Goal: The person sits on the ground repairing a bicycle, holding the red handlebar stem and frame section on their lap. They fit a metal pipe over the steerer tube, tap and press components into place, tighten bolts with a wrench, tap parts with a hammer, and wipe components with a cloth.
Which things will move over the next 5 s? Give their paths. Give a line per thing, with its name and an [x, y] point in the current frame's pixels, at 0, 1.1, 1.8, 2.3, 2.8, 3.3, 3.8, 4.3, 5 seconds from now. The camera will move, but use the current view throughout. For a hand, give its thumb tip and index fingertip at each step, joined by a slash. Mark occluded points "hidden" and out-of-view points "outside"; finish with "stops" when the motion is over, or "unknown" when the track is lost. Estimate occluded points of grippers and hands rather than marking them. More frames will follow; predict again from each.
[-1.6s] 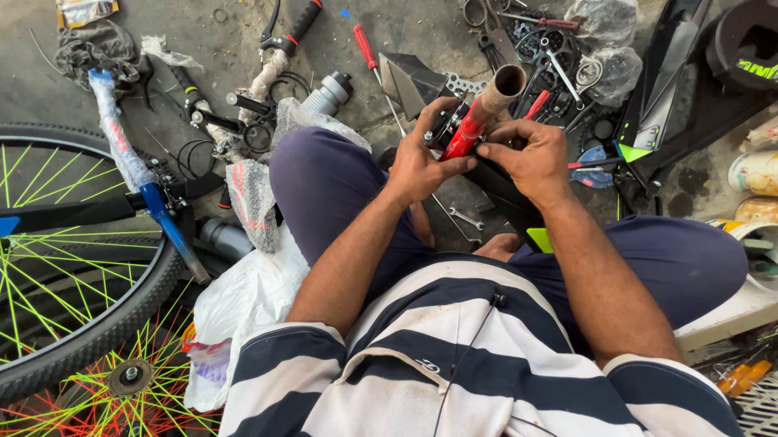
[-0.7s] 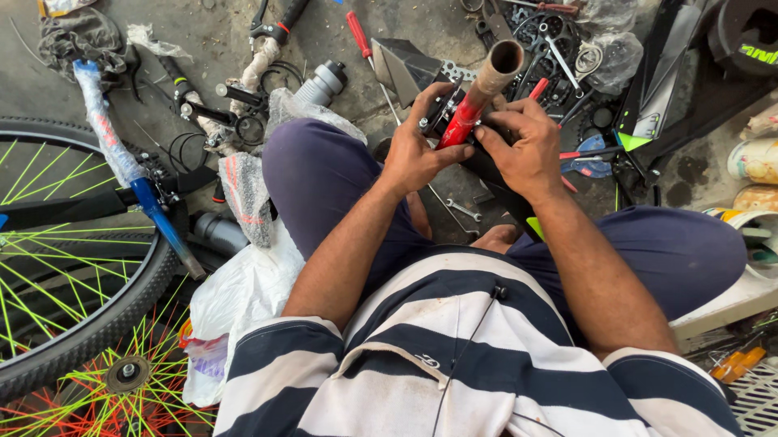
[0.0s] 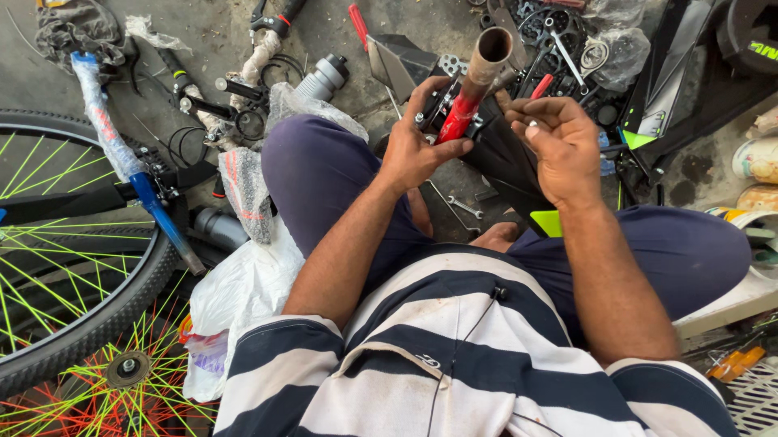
red bicycle fork with black mudguard: [461, 114] [465, 116] [464, 107] [463, 86] [461, 82] [460, 91] [451, 92] [457, 64] [479, 57]
small silver wrench: [464, 208] [464, 208] [464, 208] [464, 208] [464, 208] [464, 208] hidden hidden [445, 179]
small silver nut: [532, 125] [484, 119] hidden hidden hidden hidden hidden hidden hidden
left hand: [470, 147]/[446, 80] [474, 148]/[451, 78] [472, 142]/[450, 76] [467, 131]/[445, 63] [466, 127]/[441, 61] [467, 128]/[444, 61] [464, 105]/[432, 83] [474, 81]/[440, 40] [491, 95]/[456, 31]
right hand: [527, 126]/[530, 106] [488, 127]/[498, 117] [484, 120]/[492, 105] [482, 100]/[490, 90] [477, 103]/[488, 87] [478, 109]/[487, 94] [469, 206]/[471, 195] [454, 175]/[463, 183] [442, 181]/[449, 179]

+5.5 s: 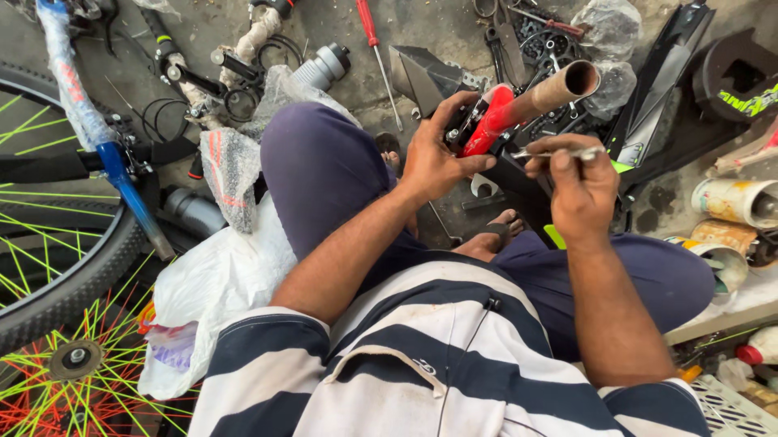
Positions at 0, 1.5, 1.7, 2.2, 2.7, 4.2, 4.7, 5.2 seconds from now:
small silver wrench: [553, 154] [580, 138] [579, 140] [512, 188] [575, 141] [573, 121] [549, 127] [538, 135]
right hand: [560, 155]/[552, 146] [556, 143]/[555, 141] [563, 141]/[571, 125] [498, 183]/[514, 177] [569, 130]/[592, 109] [561, 113]/[578, 96] [549, 115]/[569, 96] [539, 124]/[557, 97]

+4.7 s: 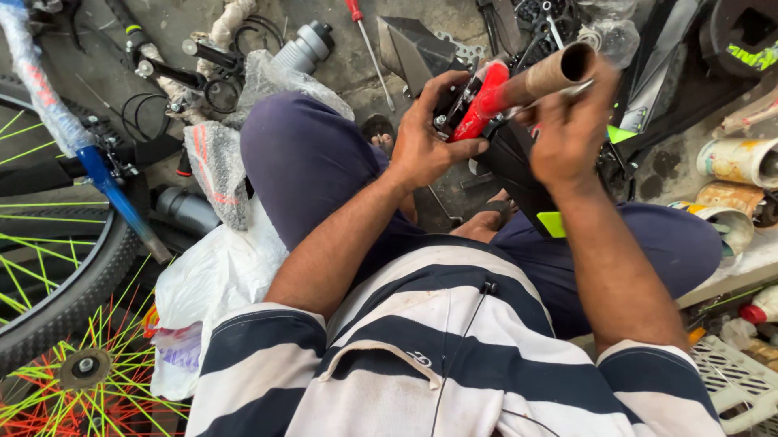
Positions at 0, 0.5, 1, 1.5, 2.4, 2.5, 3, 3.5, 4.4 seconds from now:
small silver wrench: [547, 102] [535, 111] hidden hidden [571, 77] [565, 82] [539, 107] [518, 127] [560, 118]
right hand: [547, 88]/[567, 66] [537, 98]/[554, 69] [550, 71]/[553, 54] [555, 62]/[557, 52] [562, 63]/[562, 55] [541, 96]/[545, 83] [553, 72]/[552, 63] [492, 133]/[513, 127] [559, 118]/[588, 81]

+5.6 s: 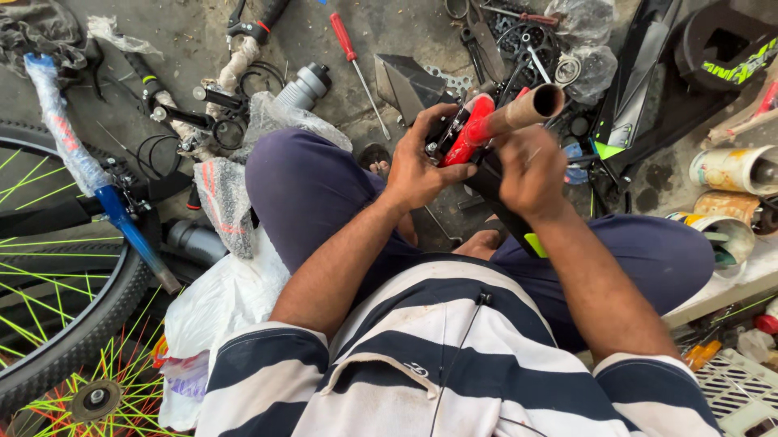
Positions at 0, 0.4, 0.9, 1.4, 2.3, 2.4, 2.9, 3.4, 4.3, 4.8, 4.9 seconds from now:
small silver wrench: [520, 148] [518, 151] [560, 120] [556, 109] [521, 113] [524, 124] [518, 138] [518, 128] [495, 147] [524, 126] [527, 120]
right hand: [510, 135]/[522, 118] [518, 151]/[531, 132] [556, 106]/[559, 97] [546, 103]/[549, 93] [537, 91]/[534, 83] [532, 116]/[536, 102] [512, 127]/[518, 117] [495, 132]/[499, 116] [477, 146]/[478, 133] [512, 120]/[512, 109] [524, 106]/[526, 112]

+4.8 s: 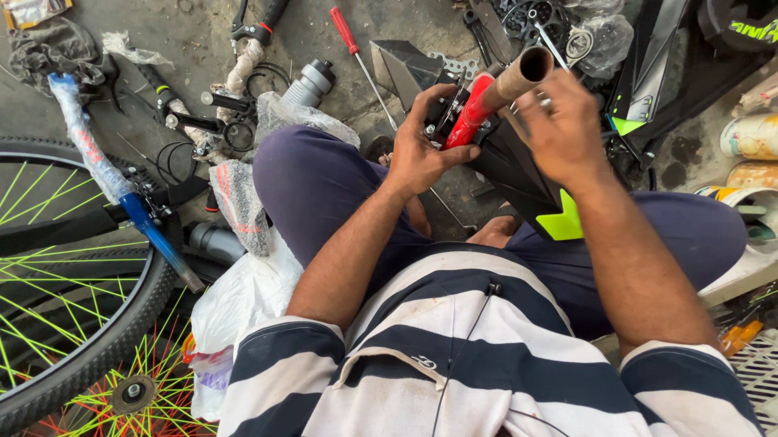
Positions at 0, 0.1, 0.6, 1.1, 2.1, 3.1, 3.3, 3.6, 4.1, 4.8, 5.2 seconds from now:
small silver wrench: [530, 106] [533, 99] [561, 70] [540, 92] [501, 133] [513, 107] [552, 101] [528, 132] [512, 145] [555, 54] [500, 142]
right hand: [517, 100]/[516, 89] [529, 85]/[532, 91] [544, 62]/[542, 62] [528, 77]/[531, 68] [484, 134]/[492, 126] [510, 110]/[507, 98] [549, 94]/[551, 101] [554, 104]/[561, 104] [506, 151]/[516, 142] [557, 60]/[561, 49] [503, 146]/[510, 133]

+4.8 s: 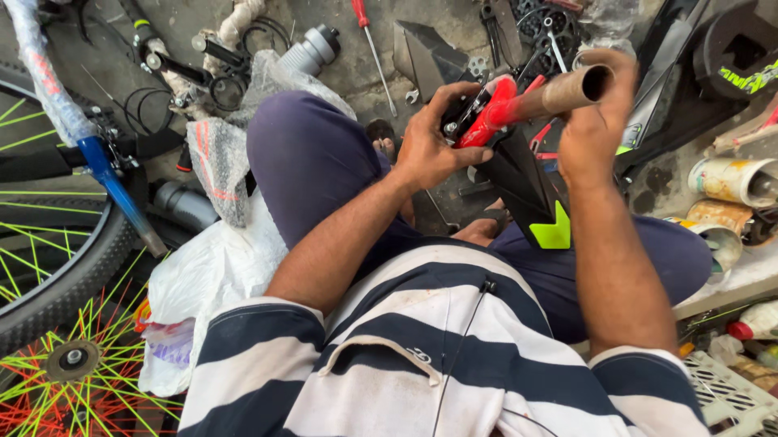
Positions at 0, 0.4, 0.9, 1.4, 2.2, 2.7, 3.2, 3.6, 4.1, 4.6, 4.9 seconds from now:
red bicycle fork with black mudguard: [496, 114] [493, 109] [489, 107] [482, 97] [497, 109] [498, 115] [502, 114] [500, 118] [498, 118] [499, 119] [495, 114]
small silver wrench: [576, 66] [512, 145] [500, 147] [536, 111] [568, 68] hidden hidden hidden hidden hidden [554, 122]
left hand: [487, 156]/[473, 85] [488, 152]/[471, 81] [486, 148]/[470, 78] [483, 140]/[462, 71] [488, 153]/[475, 80] [485, 158]/[475, 87] stops
right hand: [577, 72]/[583, 61] [513, 150]/[525, 137] [488, 164]/[492, 164] [556, 101]/[561, 88] [573, 80]/[568, 70] [568, 81]/[563, 73] [590, 88]/[596, 72] [560, 101]/[560, 89] [552, 108]/[562, 90] [556, 96]/[551, 89] [550, 108]/[556, 93]

